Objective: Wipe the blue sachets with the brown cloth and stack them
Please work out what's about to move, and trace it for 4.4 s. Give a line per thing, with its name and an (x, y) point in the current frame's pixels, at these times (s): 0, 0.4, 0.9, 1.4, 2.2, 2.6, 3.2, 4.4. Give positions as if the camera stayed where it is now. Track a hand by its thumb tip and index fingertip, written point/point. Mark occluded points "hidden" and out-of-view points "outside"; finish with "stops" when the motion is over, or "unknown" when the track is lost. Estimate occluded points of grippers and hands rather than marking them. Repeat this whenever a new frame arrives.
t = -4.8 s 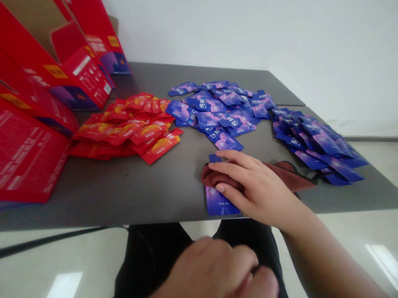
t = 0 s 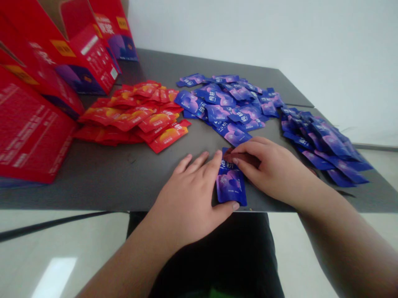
brown cloth: (271, 167) (272, 183) (263, 165) (275, 170) (286, 168) (277, 175) (272, 192) (271, 180)
blue sachet: (231, 179) (231, 179) (230, 180) (231, 181) (219, 172) (219, 174) (219, 174) (221, 179)
left hand: (234, 202)/(223, 155) (233, 202)/(223, 156) (229, 194)/(221, 153) (229, 194)/(227, 159) (220, 176)/(214, 147) (235, 210)/(215, 148) (226, 208)/(215, 150) (228, 206)/(215, 150)
right hand: (238, 158)/(232, 158) (237, 183)/(229, 185) (239, 165)/(233, 157) (235, 156)/(232, 158) (249, 151)/(247, 147) (220, 179)/(218, 184) (227, 203)/(217, 210) (219, 176)/(214, 179)

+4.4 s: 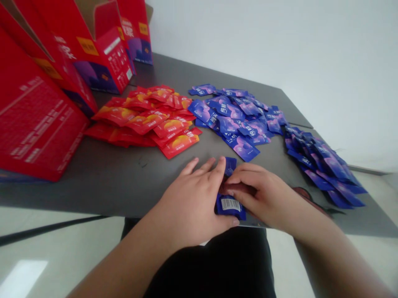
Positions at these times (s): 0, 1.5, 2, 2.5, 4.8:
brown cloth: (277, 195) (265, 186) stops
blue sachet: (231, 191) (321, 160) hidden hidden hidden
right hand: (230, 188)/(225, 191) (313, 159)/(314, 143) (307, 160)/(314, 147) (305, 150)/(311, 134) (213, 93)/(213, 88)

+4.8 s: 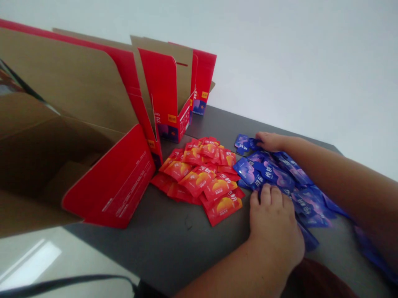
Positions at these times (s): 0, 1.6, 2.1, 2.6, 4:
blue sachet: (244, 143) (242, 143) hidden hidden (319, 182)
left hand: (299, 217)/(285, 194) (300, 218)/(286, 195) (301, 217)/(287, 196) (326, 245)/(290, 191) (364, 204)/(338, 184)
right hand: (253, 144)/(253, 139) (248, 155)/(237, 150) unknown

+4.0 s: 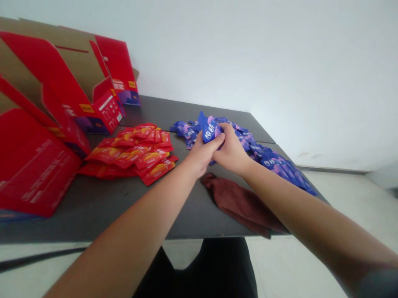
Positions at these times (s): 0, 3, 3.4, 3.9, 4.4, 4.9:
brown cloth: (241, 204) (241, 204) (246, 195) (244, 190) stops
blue sachet: (209, 129) (204, 140) (192, 139) (189, 142) (201, 175) (207, 200)
left hand: (225, 133)/(221, 128) (213, 148)/(209, 145) (204, 150)/(196, 140) (196, 144)/(191, 142) (199, 177)/(197, 158) (211, 216)/(209, 186)
right hand: (210, 149)/(213, 130) (232, 239)/(227, 216) (222, 196)/(219, 182) (223, 193)/(222, 178) (229, 189)/(227, 175) (226, 191)/(225, 177)

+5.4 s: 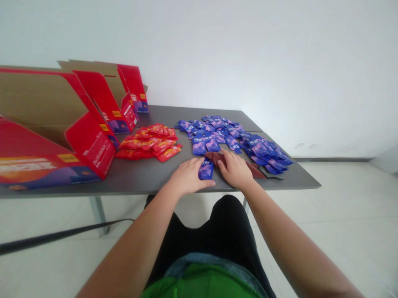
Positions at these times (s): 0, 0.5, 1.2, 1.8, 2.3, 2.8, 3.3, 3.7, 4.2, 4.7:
brown cloth: (235, 165) (236, 166) (232, 167) (223, 160) (221, 162) (219, 156) (220, 163) (222, 160) (218, 160) (224, 158)
left hand: (212, 177)/(207, 161) (209, 174)/(207, 166) (213, 180)/(204, 156) (212, 188)/(205, 160) (212, 188)/(203, 158) (215, 195)/(204, 157) (213, 190)/(203, 155) (214, 190)/(203, 155) (205, 184)/(202, 154) (200, 185)/(203, 155)
right hand: (220, 161)/(220, 152) (219, 163)/(221, 161) (217, 167)/(219, 166) (214, 167)/(208, 159) (206, 175)/(201, 177) (212, 159)/(208, 158) (205, 178)/(202, 182) (207, 169)/(203, 172) (210, 174)/(200, 173) (208, 166)/(203, 168)

